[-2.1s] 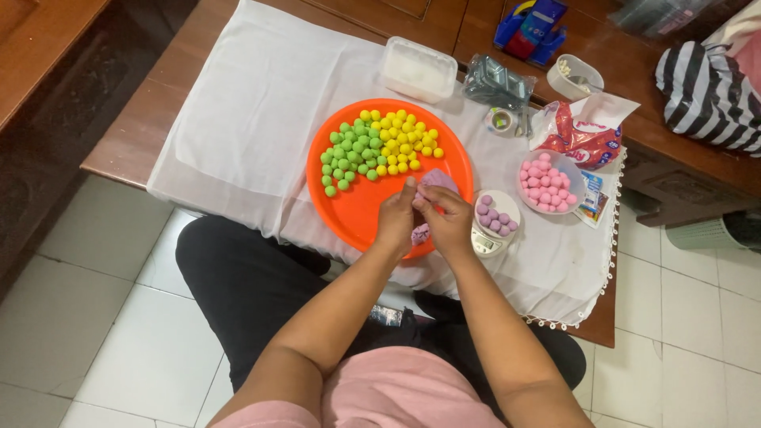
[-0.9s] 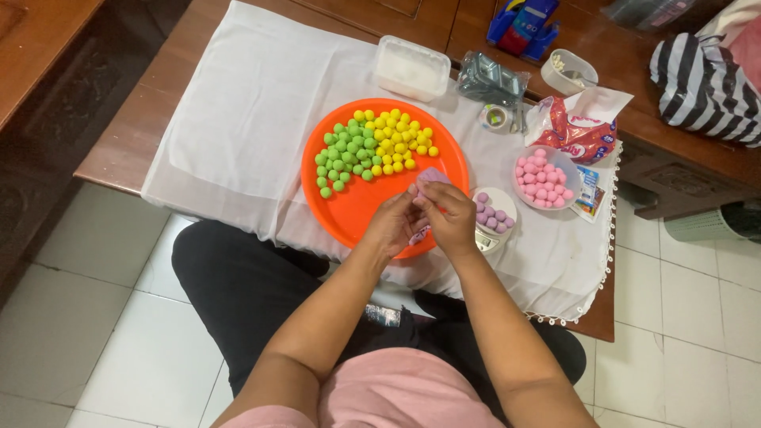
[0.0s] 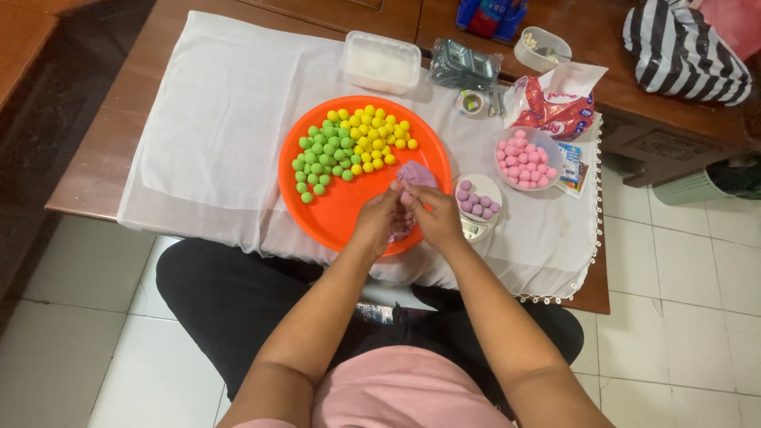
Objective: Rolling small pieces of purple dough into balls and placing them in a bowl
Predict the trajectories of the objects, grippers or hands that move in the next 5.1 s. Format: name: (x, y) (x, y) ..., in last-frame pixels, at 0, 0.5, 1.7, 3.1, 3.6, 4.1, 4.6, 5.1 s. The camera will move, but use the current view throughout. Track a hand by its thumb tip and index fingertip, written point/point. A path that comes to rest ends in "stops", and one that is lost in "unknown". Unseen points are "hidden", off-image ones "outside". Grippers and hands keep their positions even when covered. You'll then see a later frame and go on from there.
small purple dough ball: (403, 190) (482, 184) hidden hidden hidden hidden hidden hidden
left hand: (395, 183)/(405, 199) (391, 222)/(385, 218) (412, 199)/(404, 217) (376, 198)/(380, 201) (367, 190)/(374, 207) (374, 186)/(387, 196) (376, 192)/(388, 205) (319, 187)/(328, 203)
right hand: (404, 198)/(403, 185) (482, 188)/(481, 179) (426, 218)/(424, 214) (402, 215)/(409, 220) (481, 189)/(482, 184) (494, 184)/(490, 181) (426, 206)/(423, 199) (375, 216)/(375, 215)

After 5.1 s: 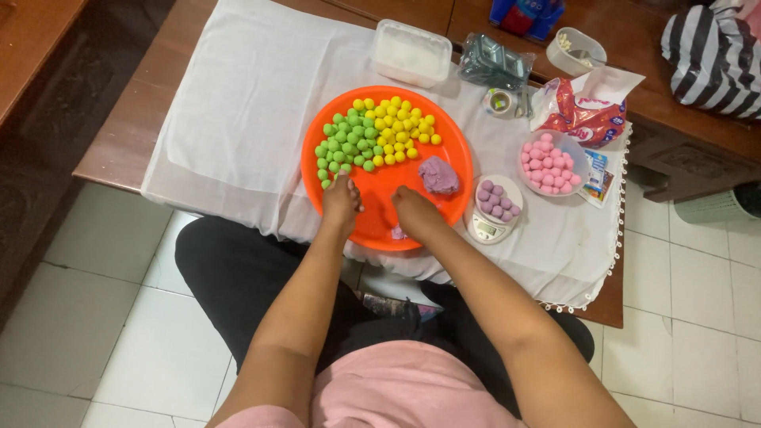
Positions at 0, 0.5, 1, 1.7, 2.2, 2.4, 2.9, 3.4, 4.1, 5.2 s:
left hand: (341, 169)/(349, 186) (354, 169)/(365, 185) (402, 181)/(411, 209) (414, 195)/(418, 206) (408, 188)/(407, 192) (399, 190)/(401, 190) (397, 182)/(407, 208) (400, 189)/(399, 181) (395, 180)/(402, 204) (396, 175)/(411, 190)
right hand: (394, 203)/(394, 202) (391, 239)/(388, 236) (418, 197)/(417, 193) (424, 194)/(422, 192) (424, 194)/(422, 191) (423, 194)/(421, 191) (423, 194)/(421, 192) (425, 193)/(423, 193) (424, 193)/(422, 192) (429, 197)/(429, 198)

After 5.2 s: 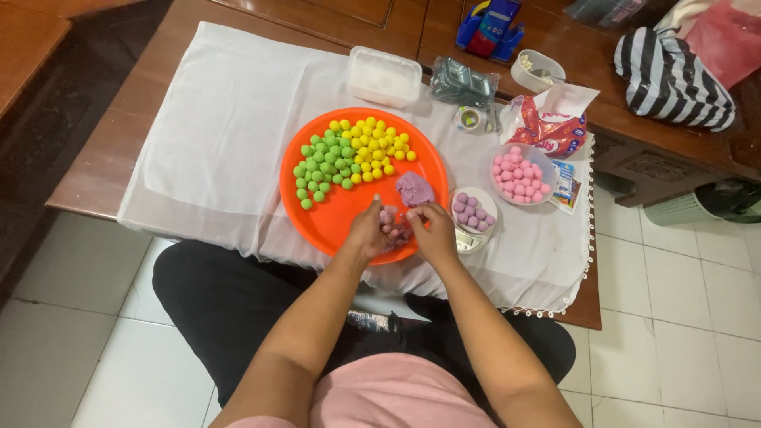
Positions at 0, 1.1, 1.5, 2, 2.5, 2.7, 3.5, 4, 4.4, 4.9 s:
small purple dough ball: (388, 215) (394, 211) (397, 216) (401, 216) (397, 222) (396, 224) (395, 219) (404, 207) (406, 210) (398, 213)
left hand: (376, 195)/(392, 209) (389, 196)/(395, 198) (392, 199)/(398, 223) (395, 200)/(405, 221) (378, 203)/(386, 218) (389, 215)/(391, 198) (382, 194)/(396, 210) (399, 202)/(400, 207) (402, 204)/(400, 207) (390, 201)/(396, 212)
right hand: (409, 216)/(409, 216) (416, 209)/(414, 203) (399, 229)/(398, 214) (401, 222)/(400, 215) (400, 225)/(407, 229) (409, 238)/(408, 226) (392, 231)/(390, 207) (406, 217)/(406, 199) (410, 213)/(406, 207) (404, 221)/(406, 203)

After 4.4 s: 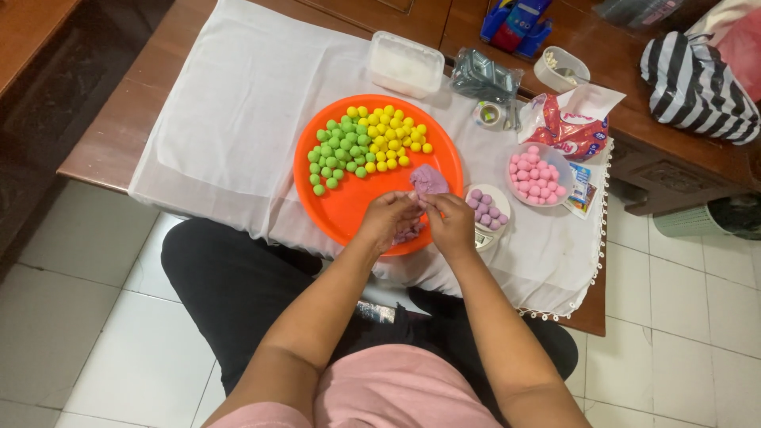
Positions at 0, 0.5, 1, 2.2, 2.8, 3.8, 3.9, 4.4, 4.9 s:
right hand: (424, 203)/(420, 197) (416, 211)/(420, 193) (414, 202)/(417, 189) (409, 197)/(411, 189) (409, 197)/(412, 187) (415, 200)/(422, 178) (415, 199)/(417, 185) (424, 194)/(424, 181) (426, 187)/(428, 178)

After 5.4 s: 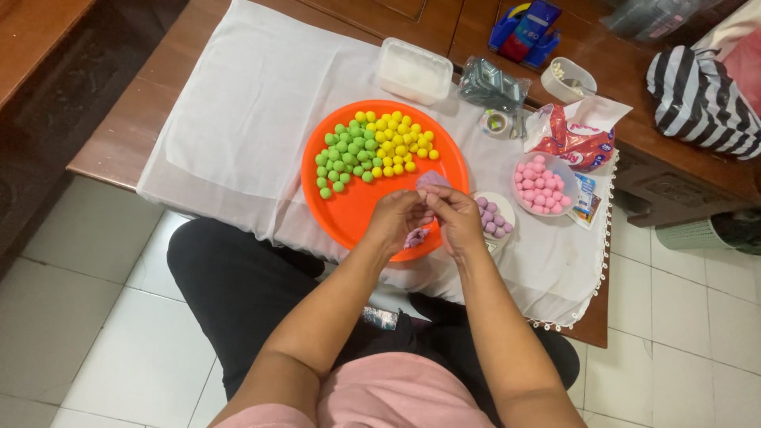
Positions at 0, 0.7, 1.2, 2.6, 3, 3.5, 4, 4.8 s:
small purple dough ball: (426, 196) (422, 196) (423, 193) (426, 190) (426, 192) (431, 193) (425, 191) (510, 205)
right hand: (428, 196)/(428, 186) (424, 199)/(427, 187) (419, 198)/(425, 186) (424, 197)/(427, 182) (422, 196)/(428, 185) (428, 196)/(434, 179) (422, 199)/(428, 187) (510, 209)/(512, 198)

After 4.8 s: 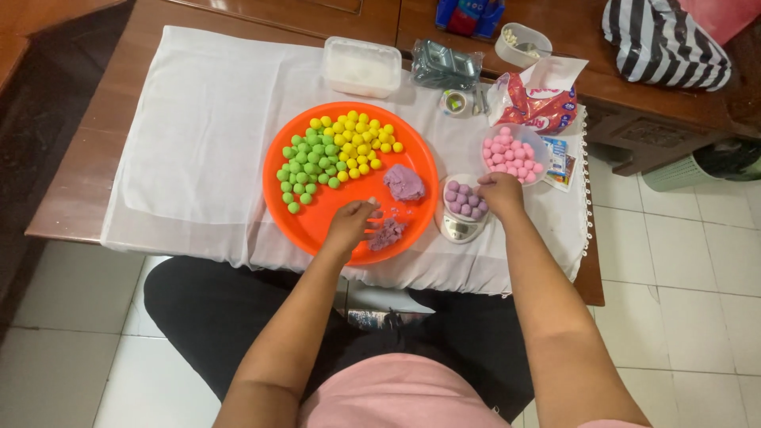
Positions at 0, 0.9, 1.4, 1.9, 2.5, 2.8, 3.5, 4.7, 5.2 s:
left hand: (376, 198)/(377, 206) (372, 199)/(370, 216) (373, 200)/(372, 220) (355, 192)/(379, 208) (365, 207)/(376, 216) (370, 200)/(374, 217) (367, 201)/(377, 222) (374, 205)/(378, 201) (376, 205)/(379, 205)
right hand: (478, 192)/(478, 181) (433, 206)/(430, 196) (398, 231)/(392, 229) (377, 225)/(372, 211) (389, 215)/(390, 214) (384, 206)/(395, 222) stops

